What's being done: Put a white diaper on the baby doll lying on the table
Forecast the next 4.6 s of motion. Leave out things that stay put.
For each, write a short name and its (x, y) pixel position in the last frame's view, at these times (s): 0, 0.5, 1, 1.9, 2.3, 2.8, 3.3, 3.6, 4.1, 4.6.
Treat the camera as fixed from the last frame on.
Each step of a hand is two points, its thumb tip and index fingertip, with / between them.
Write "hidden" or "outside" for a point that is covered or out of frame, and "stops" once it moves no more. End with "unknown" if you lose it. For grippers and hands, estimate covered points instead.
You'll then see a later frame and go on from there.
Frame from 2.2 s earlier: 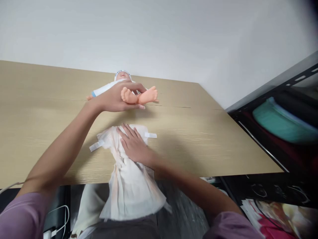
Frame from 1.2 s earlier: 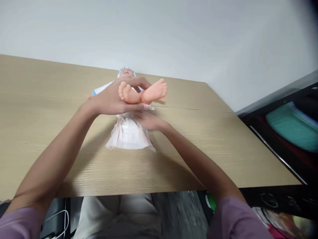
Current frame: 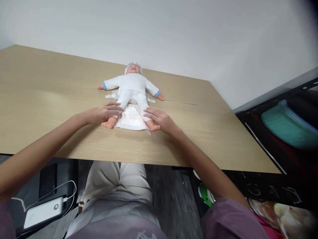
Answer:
baby doll in white outfit: (133, 92) (131, 101) stops
white diaper: (132, 114) (132, 116) (132, 110) (132, 103) (132, 105) stops
left hand: (111, 118)/(121, 119) (122, 126)/(123, 118) (123, 109)/(120, 111) (125, 84)/(122, 94) (123, 85)/(121, 84) (148, 108)/(145, 101) (147, 110)/(147, 95) (146, 109)/(149, 87) (147, 103)/(148, 82) (122, 93)/(119, 96)
right hand: (152, 119)/(144, 117) (142, 128)/(140, 113) (148, 119)/(141, 115) (142, 94)/(142, 97) (151, 105)/(155, 104) (150, 111)/(156, 112) (153, 99)/(156, 107) (140, 95)/(144, 100) (143, 106)/(138, 96) (143, 107)/(138, 96)

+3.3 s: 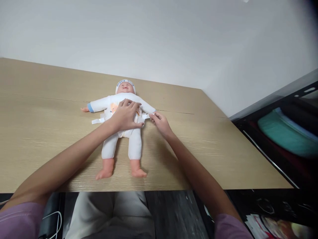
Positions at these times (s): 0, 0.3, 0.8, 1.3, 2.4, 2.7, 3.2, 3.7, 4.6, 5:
left hand: (142, 124)/(142, 107) (140, 123)/(143, 99) (141, 118)/(141, 95) (114, 107)/(112, 109) (100, 113)/(92, 117) (116, 106)/(111, 111) (115, 103)/(110, 111) (116, 107)/(112, 104) (122, 139)/(113, 136) (121, 134)/(112, 137)
right hand: (148, 113)/(152, 120) (134, 108)/(139, 113) (138, 121)/(132, 110) (137, 122)/(132, 110) (109, 110)/(107, 103) (107, 115)/(108, 99) (114, 105)/(109, 98) (119, 108)/(113, 100) (131, 139)/(131, 137) (126, 135)/(127, 135)

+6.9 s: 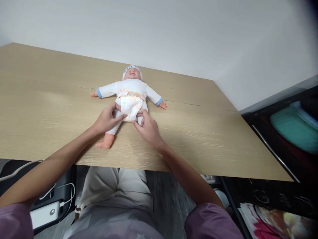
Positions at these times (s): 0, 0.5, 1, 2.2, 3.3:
right hand: (133, 121)/(136, 117) (136, 117)/(141, 114) (137, 117)/(142, 116) (137, 116)/(140, 118) (141, 118)/(142, 117)

